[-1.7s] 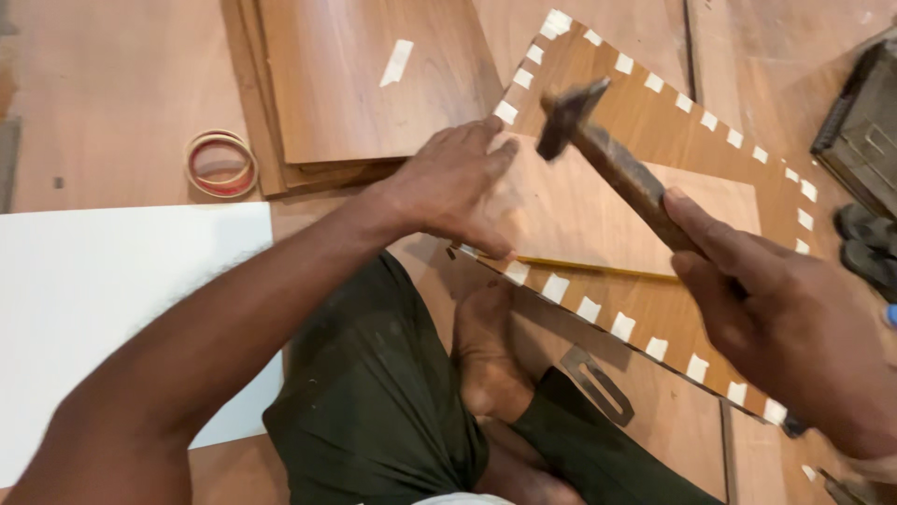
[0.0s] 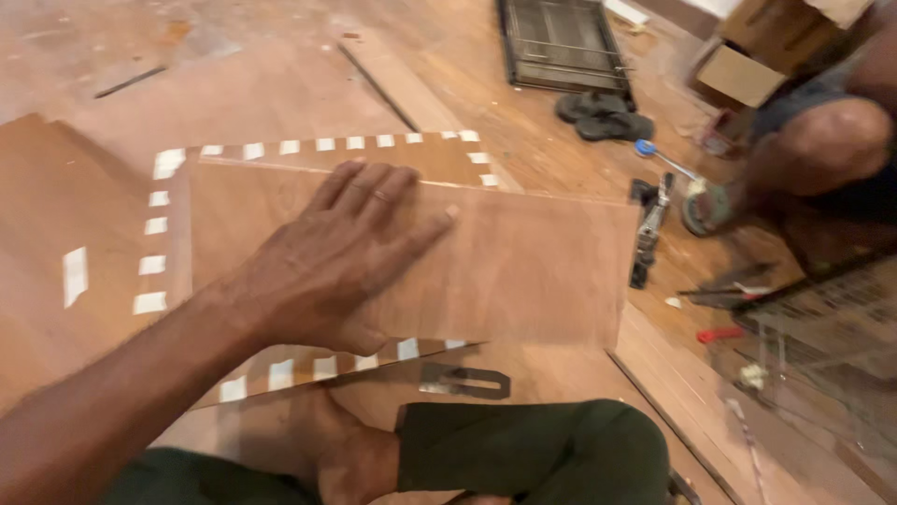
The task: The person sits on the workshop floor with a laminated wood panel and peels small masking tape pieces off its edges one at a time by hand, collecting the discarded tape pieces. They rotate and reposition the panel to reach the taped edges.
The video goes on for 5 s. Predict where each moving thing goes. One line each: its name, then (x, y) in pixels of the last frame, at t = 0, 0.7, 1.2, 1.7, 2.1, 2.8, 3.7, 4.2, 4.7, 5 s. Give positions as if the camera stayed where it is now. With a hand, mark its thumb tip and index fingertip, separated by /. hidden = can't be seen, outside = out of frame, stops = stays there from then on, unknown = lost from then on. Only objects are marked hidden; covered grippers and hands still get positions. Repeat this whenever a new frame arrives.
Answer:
pale plywood block: (421, 255) (778, 456) outside hidden hidden hidden hidden hidden hidden hidden
laminated wood panel with taped edges: (329, 157) (329, 157) (329, 157) (329, 157) (329, 157) (337, 239) (335, 239) (330, 237) (318, 245) (315, 246)
left hand: (380, 347)/(454, 216) outside outside outside outside/(461, 480) (414, 340)/(442, 348) (452, 334)/(451, 327) (463, 334)/(462, 332) (372, 355)/(398, 353) (376, 355)/(405, 355)

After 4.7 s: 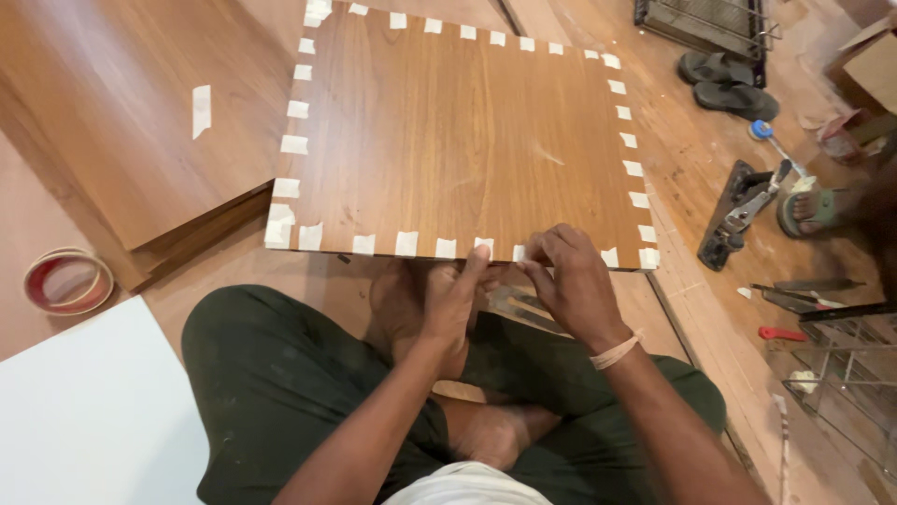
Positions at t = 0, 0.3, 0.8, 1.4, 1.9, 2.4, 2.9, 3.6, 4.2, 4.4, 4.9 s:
laminated wood panel with taped edges: (460, 140) (460, 139) (463, 143) (465, 140) (495, 74) (505, 33) (468, 130) (462, 129) (461, 119) stops
left hand: (483, 256)/(499, 264) (489, 257)/(507, 266) (516, 276)/(524, 284) (319, 131)/(281, 105) outside/(287, 26) outside (294, 74)/(312, 91) (344, 123)/(309, 74) (476, 248)/(472, 188) stops
right hand: (520, 268)/(531, 262) (527, 255)/(532, 253) (528, 318)/(516, 297) (604, 150)/(642, 154) (721, 52)/(687, 89) outside (629, 88)/(615, 109) (562, 171)/(564, 163) (520, 208)/(520, 206) (517, 227)/(518, 228) (532, 212)/(531, 207)

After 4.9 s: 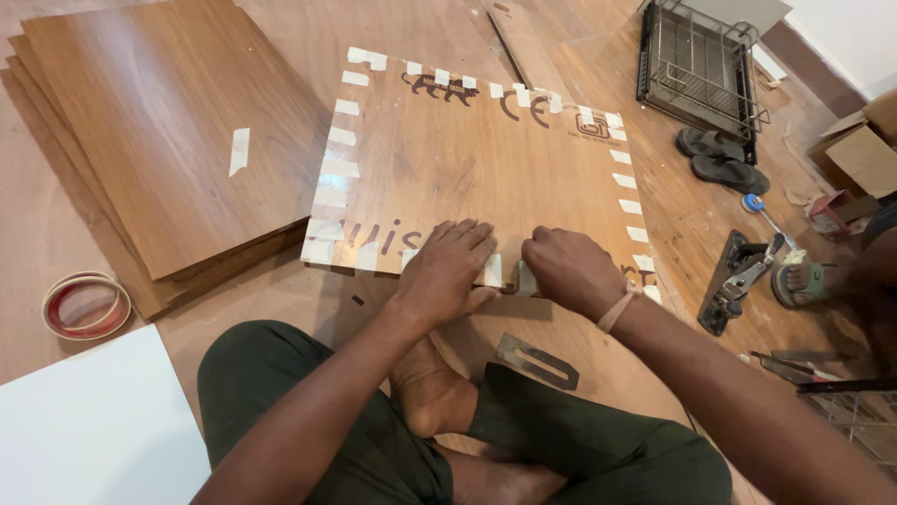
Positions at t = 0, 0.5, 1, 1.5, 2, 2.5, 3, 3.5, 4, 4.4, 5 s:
wad of peeled masking tape: hidden hidden hidden hidden hidden (513, 312) (500, 315) (488, 317) (466, 270) (453, 196) (460, 180)
left hand: (494, 295)/(493, 240) (498, 295)/(495, 238) (492, 294)/(492, 239) (497, 293)/(494, 238) (493, 297)/(491, 241) (518, 333)/(502, 330) (494, 294)/(487, 292) (482, 304)/(485, 289) (457, 275)/(467, 255) (440, 205)/(449, 198) (455, 184)/(461, 173)
right hand: (543, 266)/(542, 261) (546, 258)/(543, 254) (546, 274)/(546, 268) (544, 279)/(544, 269) (537, 288)/(537, 281) (506, 392)/(505, 371) (500, 257)/(501, 250) (502, 260)/(500, 259) (509, 271)/(514, 262) (482, 253)/(476, 248) (470, 265)/(470, 265)

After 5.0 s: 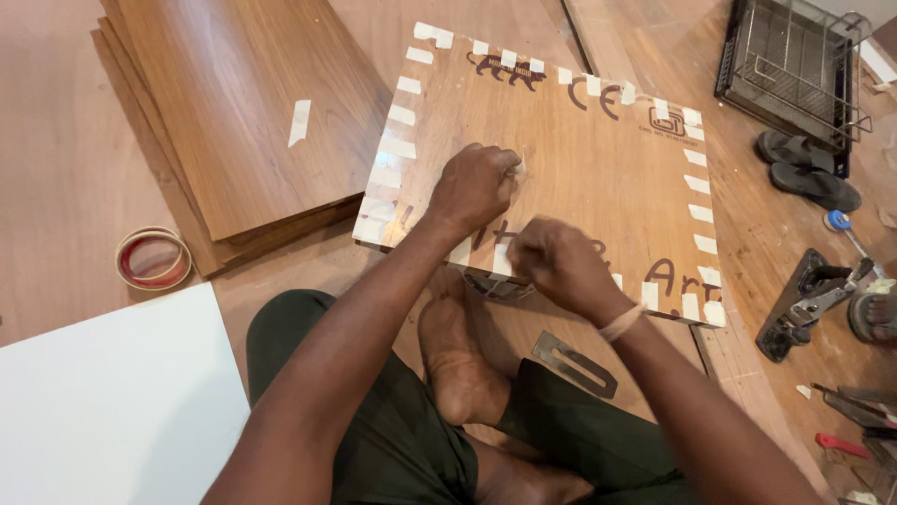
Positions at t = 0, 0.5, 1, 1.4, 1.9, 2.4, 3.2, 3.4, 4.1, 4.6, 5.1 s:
laminated wood panel with taped edges: (544, 171) (545, 171) (546, 170) (544, 171) (549, 169) (657, 38) (550, 183) stops
wad of peeled masking tape: (519, 168) (518, 167) (517, 166) (518, 169) hidden hidden (361, 78) (371, 97) (550, 263) (529, 298) (545, 332)
left hand: (513, 173)/(520, 161) (515, 169)/(519, 159) (515, 170)/(520, 163) (513, 174)/(518, 167) (414, 66)/(387, 51) outside (397, 72)/(416, 86) (407, 93)/(412, 102) (534, 270)/(543, 260) (516, 312)/(527, 300) (553, 312)/(556, 318)
right hand: (519, 258)/(519, 259) (509, 243)/(518, 240) (510, 247)/(520, 245) (498, 334)/(501, 322) (692, 198)/(744, 195) outside/(896, 46) (706, 193)/(682, 189) (681, 191)/(659, 195) (563, 291)/(565, 286) (559, 287)/(567, 284) (557, 348)/(561, 338)

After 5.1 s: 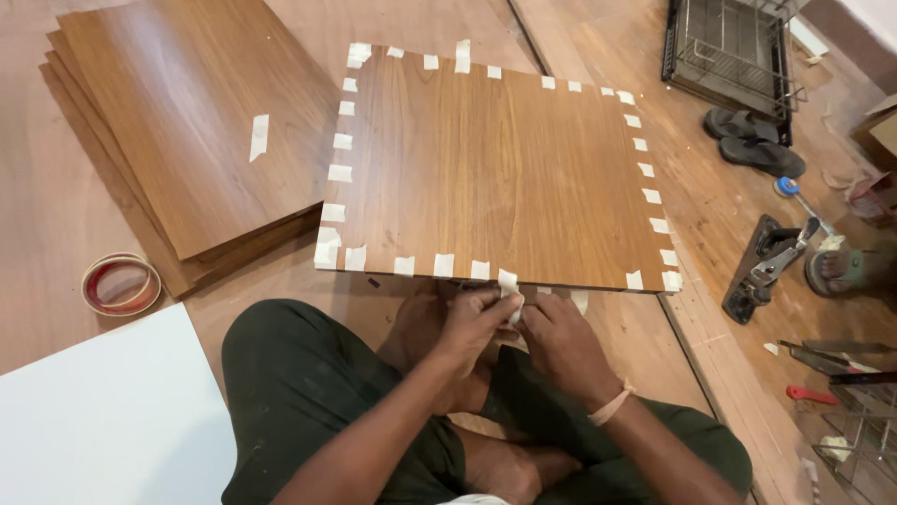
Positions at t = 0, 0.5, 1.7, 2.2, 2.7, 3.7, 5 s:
wad of peeled masking tape: (513, 314) hidden hidden (410, 269) hidden hidden hidden
left hand: (518, 294)/(522, 300) (501, 277)/(497, 281) (471, 304)/(474, 306) (430, 267)/(431, 256) (430, 261)/(435, 254) (367, 244)/(328, 208) (343, 242)/(333, 216)
right hand: (522, 326)/(524, 315) (491, 264)/(490, 259) (472, 284)/(480, 269) (459, 281)/(464, 275) (461, 269)/(461, 262) (426, 276)/(429, 262) (412, 303)/(419, 278)

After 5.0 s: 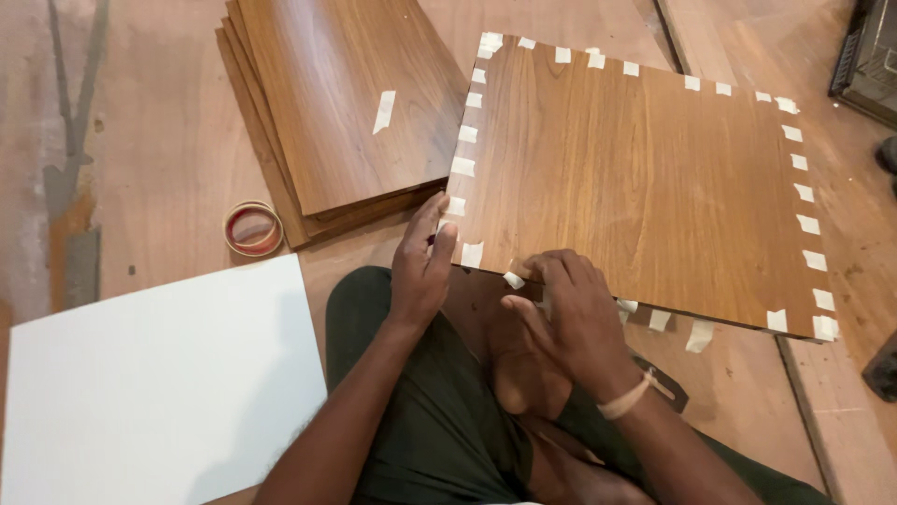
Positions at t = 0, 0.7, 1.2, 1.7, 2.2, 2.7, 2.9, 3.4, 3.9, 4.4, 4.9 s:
laminated wood panel with taped edges: (631, 188) (654, 188) (659, 191) (651, 190) (645, 191) (647, 191) (646, 191) (644, 192) (646, 189) (617, 176) (620, 179)
left hand: (453, 225)/(446, 198) (467, 274)/(472, 241) (463, 277)/(459, 253) (462, 260)/(466, 248) (458, 275)/(457, 256) (450, 251)/(453, 248) (446, 273)/(449, 264) (459, 298)/(443, 311) (498, 107)/(468, 158) (570, 306)/(568, 311) (650, 378)/(652, 354)
right hand: (515, 298)/(526, 275) (531, 311)/(552, 248) (534, 308)/(549, 238) (549, 166)/(575, 152) (550, 164)/(575, 146) (548, 165)/(573, 149) (552, 164)/(575, 148) (551, 195)/(573, 168) (558, 255)/(573, 223) (696, 235)/(701, 210) (730, 357)/(729, 348)

